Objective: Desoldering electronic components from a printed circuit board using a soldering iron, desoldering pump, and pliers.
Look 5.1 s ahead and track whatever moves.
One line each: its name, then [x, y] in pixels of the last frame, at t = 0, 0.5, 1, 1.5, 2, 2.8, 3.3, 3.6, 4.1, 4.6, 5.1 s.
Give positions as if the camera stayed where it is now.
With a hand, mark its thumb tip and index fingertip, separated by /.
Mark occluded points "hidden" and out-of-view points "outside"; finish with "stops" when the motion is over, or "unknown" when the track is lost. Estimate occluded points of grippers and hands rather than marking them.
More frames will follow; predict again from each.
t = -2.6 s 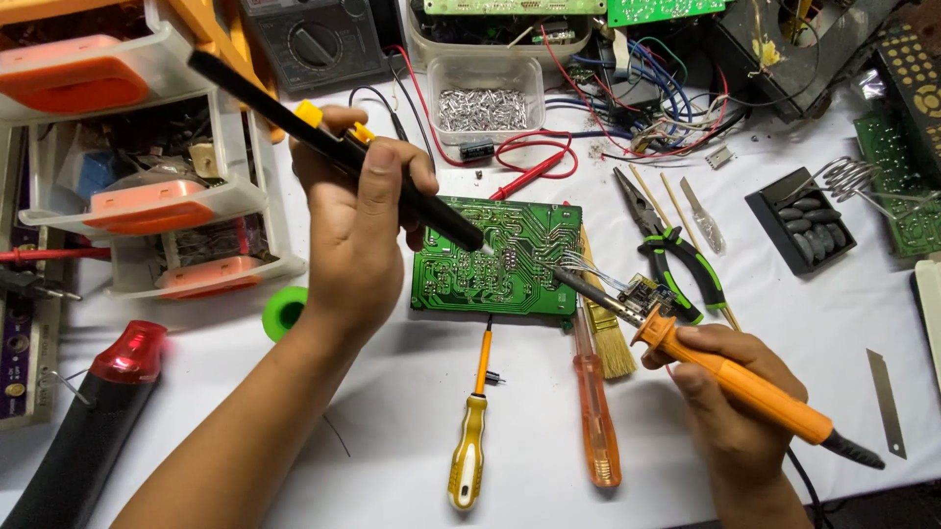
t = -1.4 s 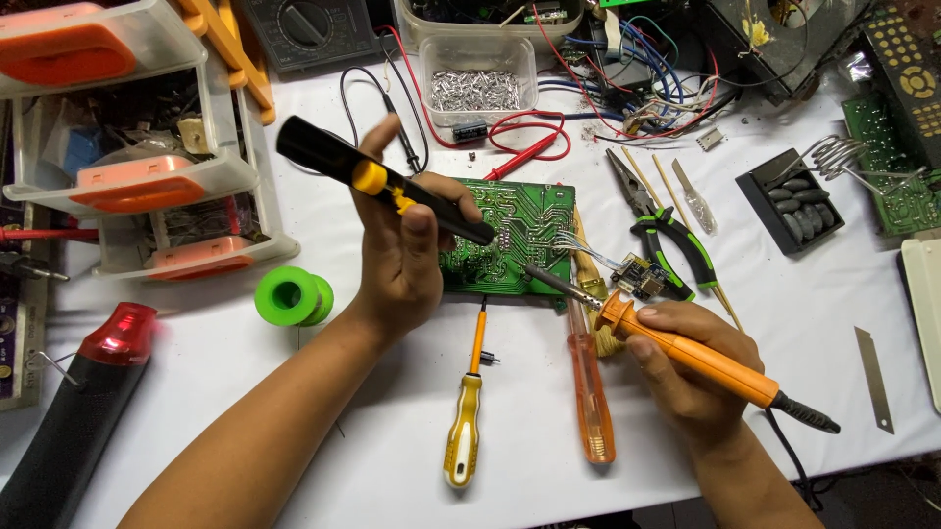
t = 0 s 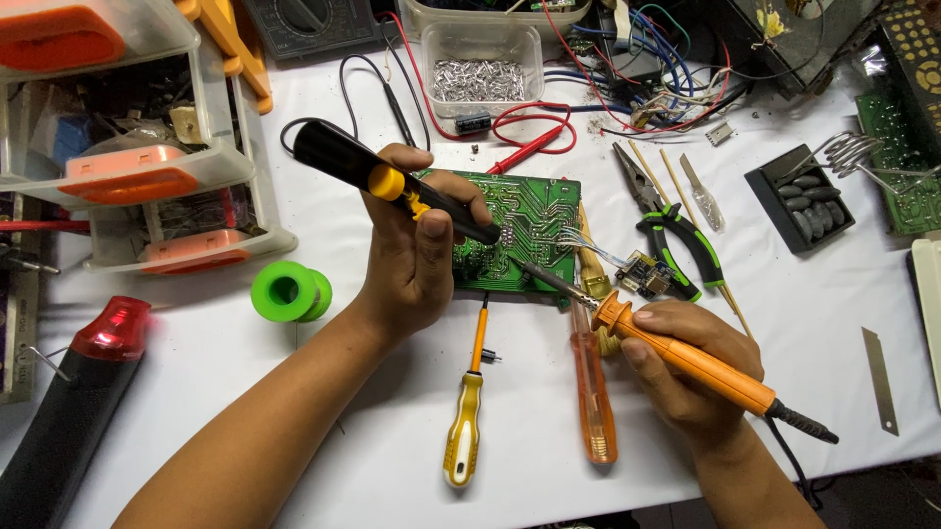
black and yellow desoldering pump: [398, 188] [417, 197] [424, 197] [437, 203] [423, 198] [424, 11] outside [428, 6] [431, 147] [432, 162] [434, 165]
left hand: [437, 215]/[431, 173] [447, 230]/[448, 178] [453, 234]/[457, 183] [466, 242]/[471, 193] [454, 233]/[457, 193] outside outside outside [455, 188]/[467, 144] [464, 205]/[470, 166] [462, 207]/[472, 169]

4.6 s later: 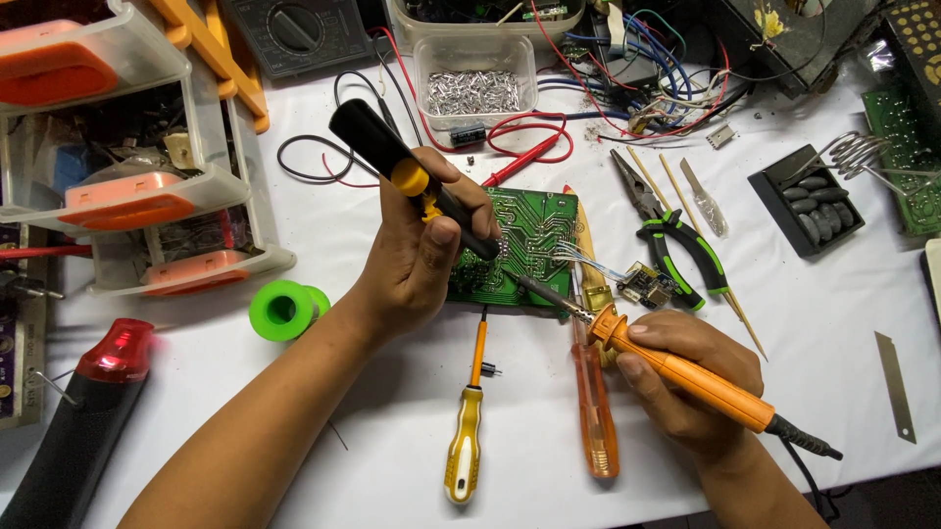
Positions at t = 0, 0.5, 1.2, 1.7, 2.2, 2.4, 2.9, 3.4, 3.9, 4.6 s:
black and yellow desoldering pump: [416, 184] [419, 186] [432, 194] [439, 200] [396, 165] [373, 79] outside outside [389, 118] [404, 164]
orange soldering iron: [675, 369] [676, 370] [676, 369] [676, 368] [695, 373] [695, 372] [699, 380] [701, 379] [686, 372] [674, 367]
left hand: [448, 226]/[456, 185] [446, 229]/[458, 188] [461, 235]/[472, 198] [465, 241]/[479, 206] [431, 199]/[421, 124] [396, 95]/[408, 61] outside outside [415, 170]/[427, 125] [429, 211]/[448, 160]
right hand: [628, 353]/[638, 335] [628, 353]/[639, 336] [629, 352]/[640, 335] [627, 351]/[639, 333] [649, 353]/[656, 336] [647, 354]/[657, 339] [649, 361]/[660, 343] [648, 360]/[657, 342] [635, 354]/[643, 333] [624, 351]/[633, 333]

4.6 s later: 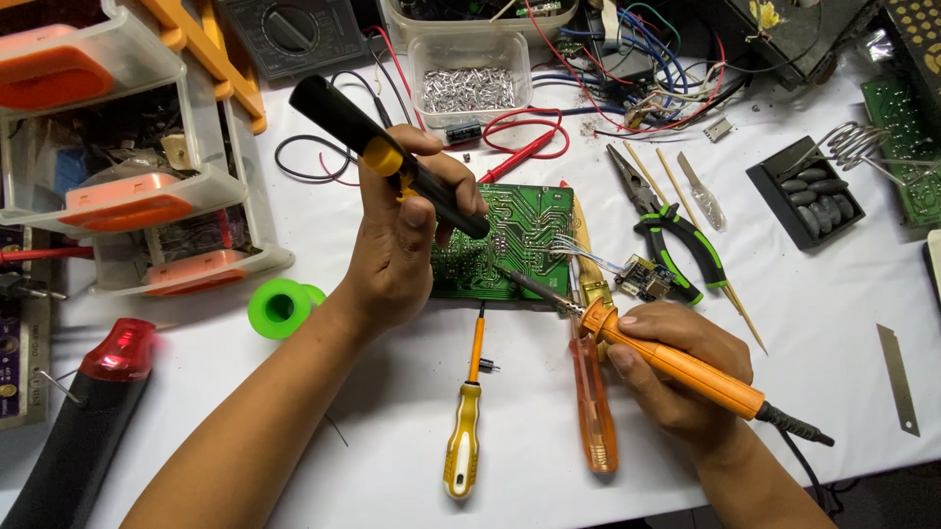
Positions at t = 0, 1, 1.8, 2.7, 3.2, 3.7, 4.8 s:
black and yellow desoldering pump: [391, 160] [410, 161] [407, 160] [406, 161] [396, 184] [401, 215] [361, 82]
orange soldering iron: [669, 360] [669, 358] [667, 355] [670, 354] [670, 355] [669, 355] [701, 360]
left hand: [416, 206]/[436, 155] [437, 203]/[449, 166] [434, 200]/[447, 165] [431, 199]/[445, 164] [425, 227]/[425, 172] [432, 250]/[429, 206] [389, 101]/[385, 58]
right hand: [618, 345]/[628, 327] [620, 345]/[629, 327] [621, 340]/[632, 326] [625, 340]/[634, 323] [622, 339]/[633, 324] [622, 340]/[632, 323] [653, 341]/[661, 322]

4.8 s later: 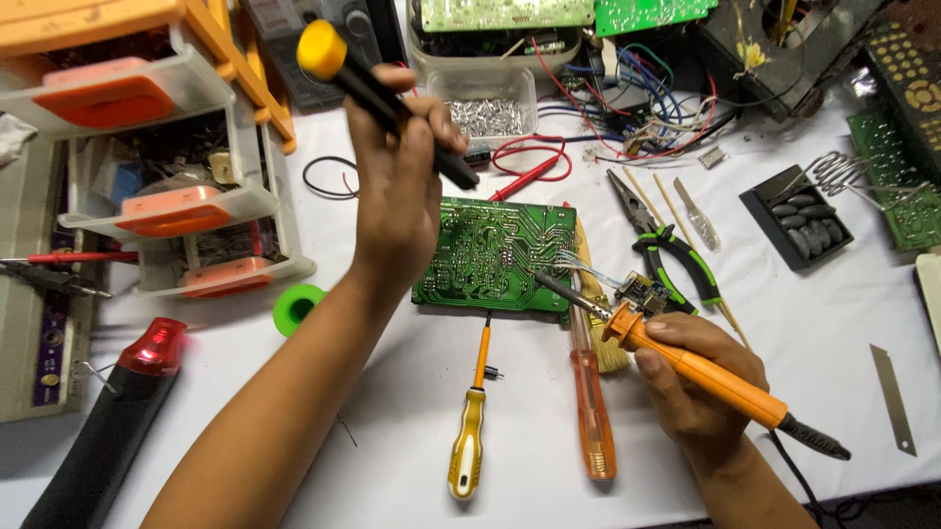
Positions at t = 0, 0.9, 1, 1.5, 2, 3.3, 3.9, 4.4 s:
black and yellow desoldering pump: [390, 110] [403, 2] outside [342, 163] [380, 278] [387, 265] stops
orange soldering iron: [692, 367] [705, 385] [706, 381] [728, 341] [698, 328] [677, 335] stops
left hand: [412, 126]/[411, 90] outside outside [368, 199]/[370, 142] [402, 296]/[404, 267] [400, 293]/[421, 249] [397, 289]/[417, 245] [396, 289]/[418, 241]
right hand: [647, 350]/[655, 332] [657, 364]/[666, 346] [657, 362]/[668, 344] [688, 332]/[691, 310] [664, 320]/[662, 305] [644, 329]/[649, 316] stops

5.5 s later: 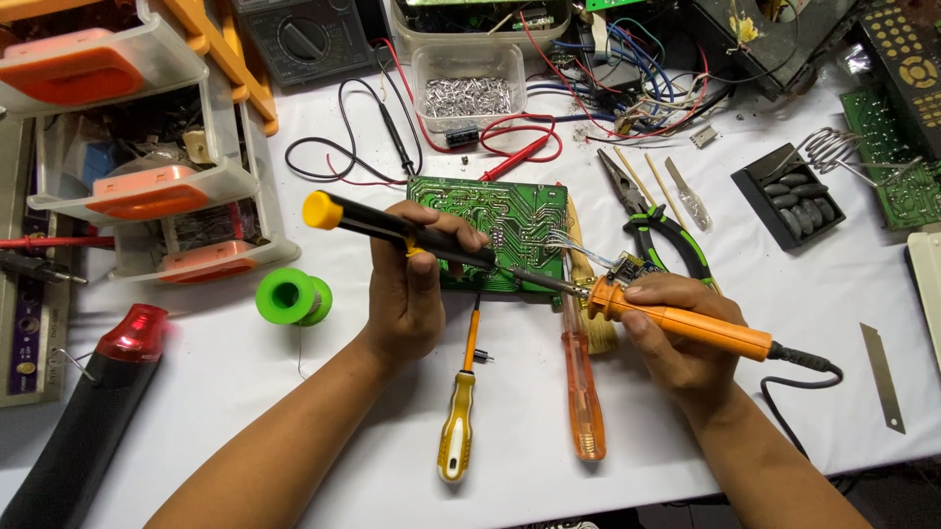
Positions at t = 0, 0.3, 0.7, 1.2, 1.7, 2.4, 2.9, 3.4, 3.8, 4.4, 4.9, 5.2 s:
black and yellow desoldering pump: [400, 234] [359, 178] outside outside [358, 56] [381, 228] [386, 226] [383, 239] [398, 262] [362, 198] outside outside
orange soldering iron: [670, 319] [703, 313] [702, 317] [696, 318] [677, 312] [662, 309] [665, 310] [666, 310] [666, 309] [693, 310] [687, 314] [683, 314]
left hand: [415, 263]/[439, 221] [390, 201]/[359, 135] outside outside [390, 97]/[405, 53] [388, 259]/[411, 207] [400, 255]/[419, 212] [399, 269]/[416, 225] [431, 284]/[432, 248] [402, 212]/[378, 144] outside outside
right hand: [635, 311]/[639, 300] [673, 302]/[672, 289] [666, 305]/[665, 291] [661, 309]/[657, 293] [641, 305]/[640, 289] [630, 305]/[634, 293] [632, 304]/[635, 294] [633, 302]/[635, 292] [632, 305]/[634, 293] [652, 299]/[654, 291] [652, 305]/[649, 290] [648, 306]/[647, 292]

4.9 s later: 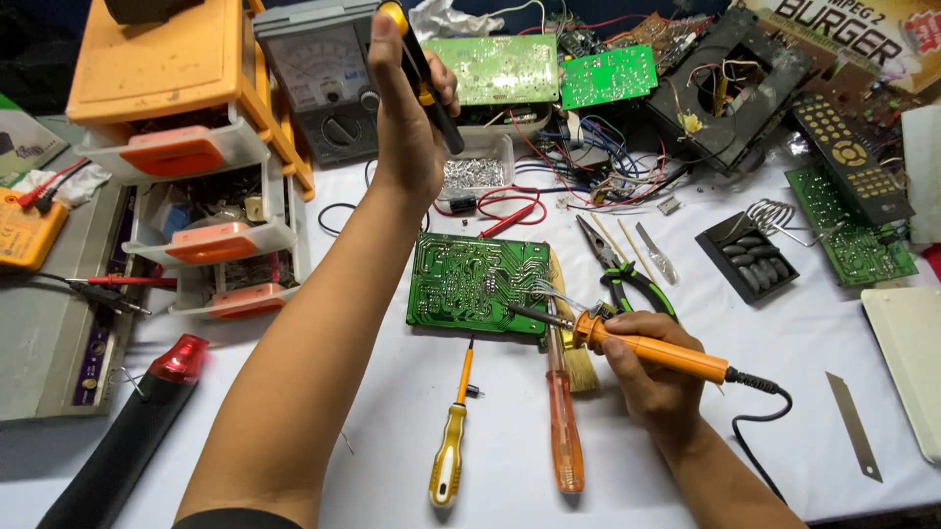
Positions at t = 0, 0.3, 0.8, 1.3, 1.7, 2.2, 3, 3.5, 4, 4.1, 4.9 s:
black and yellow desoldering pump: [421, 79] [416, 82] [362, 135] [387, 268] [380, 276] [385, 273] [394, 288] [403, 297] [375, 277] [363, 252] [416, 80]
left hand: [381, 38]/[438, 84] [410, 66]/[432, 84] [388, 160]/[396, 131] [397, 294]/[403, 235] [391, 301]/[402, 252] [391, 295]/[409, 261] [412, 309]/[424, 278] [428, 315]/[432, 287] [401, 291]/[398, 249] [386, 261]/[377, 214] [402, 45]/[427, 81]

